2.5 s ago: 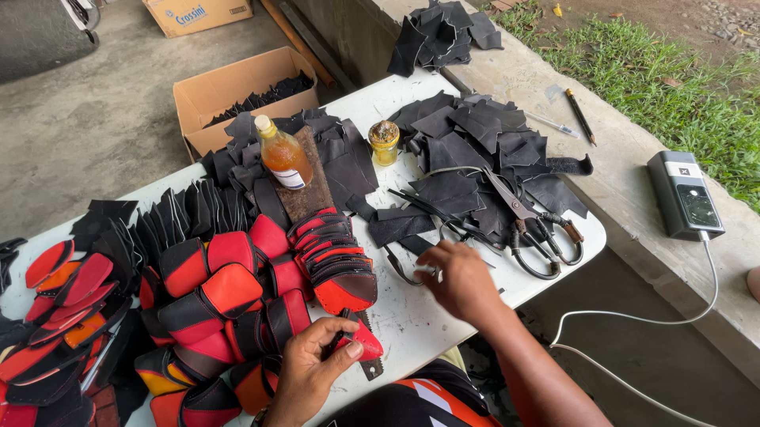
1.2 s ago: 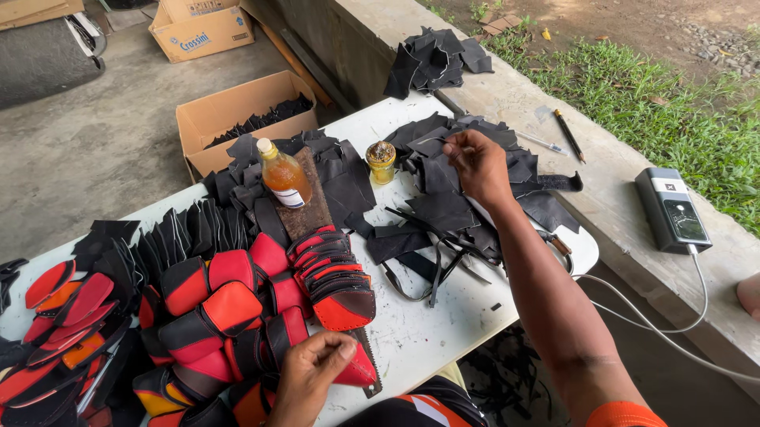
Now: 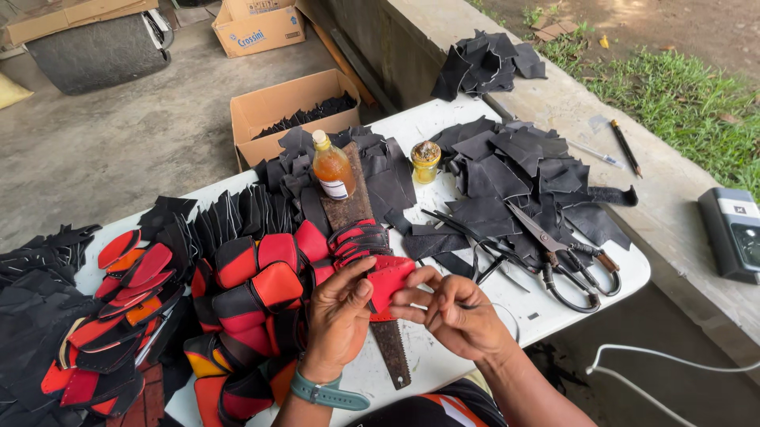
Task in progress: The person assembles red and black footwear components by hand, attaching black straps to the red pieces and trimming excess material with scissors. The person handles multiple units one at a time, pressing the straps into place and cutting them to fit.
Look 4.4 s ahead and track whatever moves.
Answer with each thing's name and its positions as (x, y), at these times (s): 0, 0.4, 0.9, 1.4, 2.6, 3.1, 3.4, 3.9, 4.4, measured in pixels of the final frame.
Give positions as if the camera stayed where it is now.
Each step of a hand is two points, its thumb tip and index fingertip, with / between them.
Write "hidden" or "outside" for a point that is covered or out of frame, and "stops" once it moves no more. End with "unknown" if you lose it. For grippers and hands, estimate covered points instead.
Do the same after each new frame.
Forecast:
thin black strap with gray underside: (499, 308) (475, 330) (466, 287) (459, 293) (441, 273) (436, 275) (434, 278) (445, 285) (421, 287)
left hand: (364, 285)/(370, 262) (348, 300)/(349, 286) (368, 290)/(379, 273) (362, 291)/(379, 275) (376, 301)/(369, 291) (381, 298)/(365, 292) (376, 297)/(364, 285) (370, 319)/(355, 305) (385, 325)/(362, 303)
right hand: (448, 309)/(447, 309) (412, 358)/(413, 351) (412, 282)/(414, 276) (404, 289)/(415, 270) (403, 283)/(402, 278) (398, 284)/(400, 278) (395, 289)/(395, 280) (418, 290)/(420, 282) (403, 293)/(399, 286)

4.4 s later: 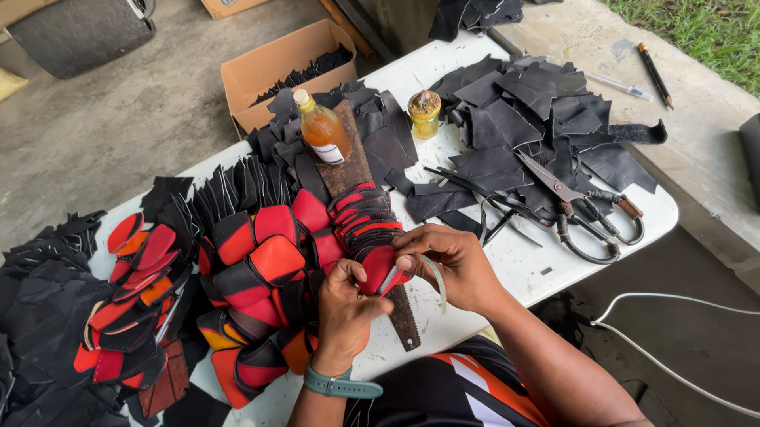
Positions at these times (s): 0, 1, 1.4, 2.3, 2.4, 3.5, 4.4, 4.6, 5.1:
red and black stitched footwear piece: (380, 270) (380, 275) (374, 277) (369, 335) (366, 340) (383, 323) (423, 305) (436, 306) (450, 293)
thin black strap with gray underside: (418, 259) (404, 261) (405, 267) (397, 340) (392, 345) (410, 334) (443, 296) (457, 300) (463, 286)
large metal scissors with wrapped handles: (568, 197) (568, 197) (568, 197) (568, 197) (568, 197) (568, 197) (568, 197) (568, 197) (606, 186)
left hand: (387, 298)/(363, 277) (379, 288)/(364, 261) (373, 298)/(353, 268) (339, 338)/(341, 317) (340, 324)/(338, 321) (362, 369)/(392, 295) (441, 325)/(427, 274) (451, 326)/(436, 276) (469, 319)/(451, 274)
right hand: (403, 265)/(399, 258) (397, 265)/(396, 259) (424, 260)/(428, 253) (405, 318)/(412, 309) (400, 322)/(408, 314) (414, 330)/(394, 274) (449, 294)/(439, 251) (450, 289)/(439, 260) (654, 214)/(640, 196)

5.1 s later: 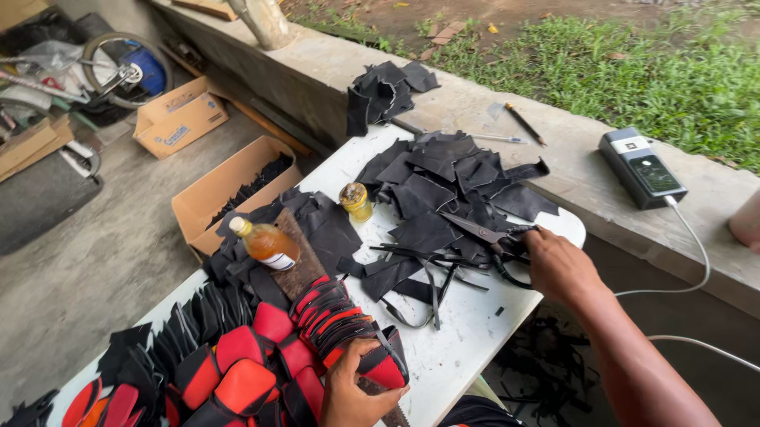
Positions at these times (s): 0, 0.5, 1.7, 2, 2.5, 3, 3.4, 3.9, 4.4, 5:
red and black stitched footwear piece: (382, 362) (385, 324) (385, 340) (419, 381) (384, 322) (358, 328) (355, 330) (364, 326) (351, 339) (348, 336)
thin black strap with gray underside: (393, 352) (398, 316) (406, 337) (439, 380) (388, 323) hidden hidden hidden hidden hidden
large metal scissors with wrapped handles: (496, 237) (514, 244) (480, 320) (499, 247) (466, 240) stops
left hand: (404, 386)/(380, 342) (398, 354)/(386, 309) (390, 372)/(397, 324) (419, 424)/(423, 381) (395, 346)/(390, 326) (366, 345)/(367, 320) (352, 332)/(360, 316) (370, 331)/(380, 337) (350, 357)/(354, 331) (352, 348)/(353, 322)
right hand: (541, 254)/(529, 240) (514, 263)/(525, 246) (487, 335)/(491, 313) (507, 270)/(517, 257) (410, 362)/(394, 301) (384, 328)/(352, 318) (367, 317)/(345, 312) (389, 306)/(366, 307) (379, 322)/(348, 326) (366, 318)/(341, 324)

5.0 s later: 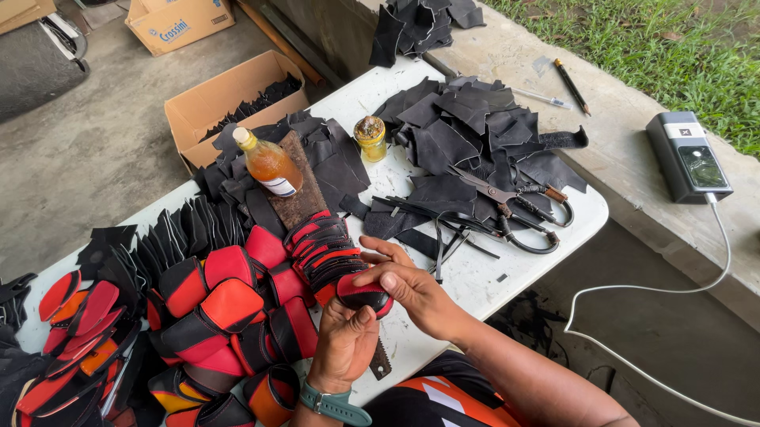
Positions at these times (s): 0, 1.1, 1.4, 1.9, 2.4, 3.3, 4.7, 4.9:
red and black stitched footwear piece: (363, 294) (370, 299) (381, 299) (361, 298) (364, 293) (374, 306) (353, 295) (353, 294)
thin black strap with gray underside: hidden hidden hidden hidden (376, 302) (401, 315) hidden hidden
left hand: (367, 306)/(369, 280) (380, 296)/(387, 282) (364, 297)/(386, 292) (376, 295)/(383, 285) (301, 307)/(357, 272) (384, 328)/(387, 290) (353, 318)/(356, 292) (353, 314)/(357, 291)
right hand: (385, 277)/(357, 282) (391, 286)/(363, 275) (403, 268)/(371, 268) (388, 284)/(361, 267) (387, 312)/(367, 273) (395, 269)/(364, 271) (381, 273)/(350, 274) (375, 279)/(350, 273)

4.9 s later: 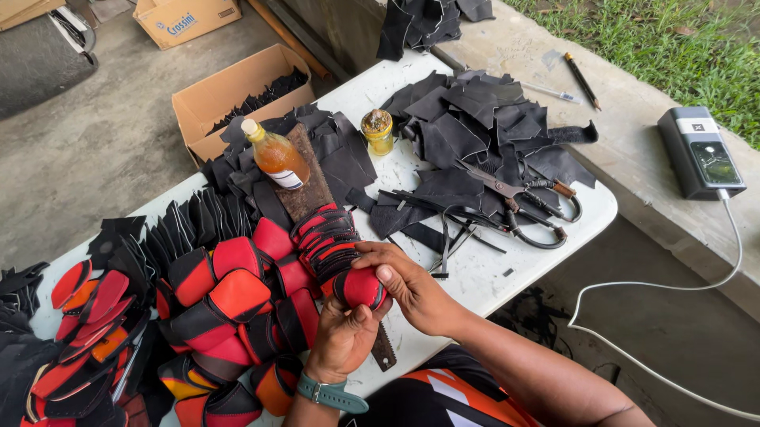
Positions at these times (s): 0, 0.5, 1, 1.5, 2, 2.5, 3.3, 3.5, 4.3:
red and black stitched footwear piece: (360, 288) (362, 283) (364, 281) (365, 279) (372, 262) (378, 272) (362, 286) stops
left hand: (360, 309)/(363, 286) (367, 299)/(371, 277) (363, 294)/(371, 272) (369, 282)/(378, 270) (342, 259)/(382, 253) (334, 280)/(385, 262) (319, 279)/(349, 262) (324, 277)/(356, 264) (362, 282)/(370, 265)
right hand: (381, 273)/(356, 268) (382, 272)/(360, 268) (381, 275)/(358, 271) (379, 276)/(360, 261) (362, 276)/(371, 239) (370, 308)/(369, 242) (389, 309)/(385, 254) (390, 297)/(387, 254) (385, 279)/(378, 259)

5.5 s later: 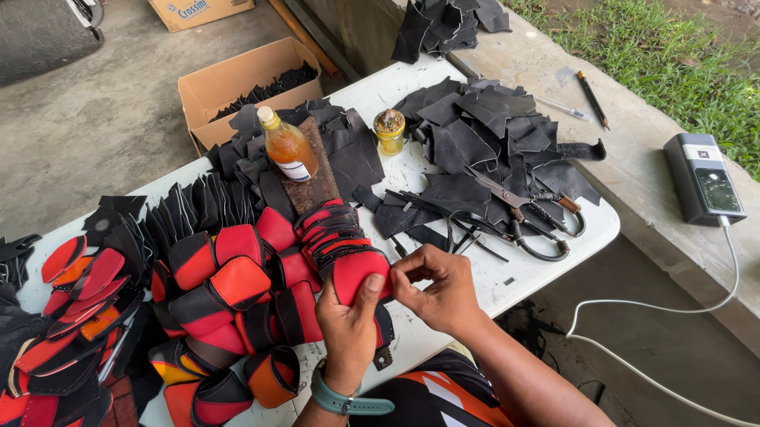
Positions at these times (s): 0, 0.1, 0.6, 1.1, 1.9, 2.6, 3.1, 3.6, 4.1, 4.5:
red and black stitched footwear piece: (360, 278) (356, 277) (361, 277) (357, 275) (371, 256) (368, 267) (386, 271) (376, 281) (377, 261) (368, 274)
left hand: (375, 277)/(370, 264) (366, 275)/(363, 260) (374, 278)/(366, 260) (358, 274)/(360, 249) (385, 275)/(378, 265) (402, 294)/(394, 294) (364, 272)/(375, 270) (381, 280)/(370, 256) (376, 292)/(359, 251) (365, 285)/(360, 245)
right hand: (395, 277)/(403, 276) (394, 285)/(400, 279) (397, 280)/(405, 277) (403, 281)/(397, 263) (419, 270)/(410, 257) (384, 300)/(382, 290) (398, 301)/(384, 256) (399, 271)/(371, 259) (407, 273)/(382, 231) (390, 301)/(377, 241)

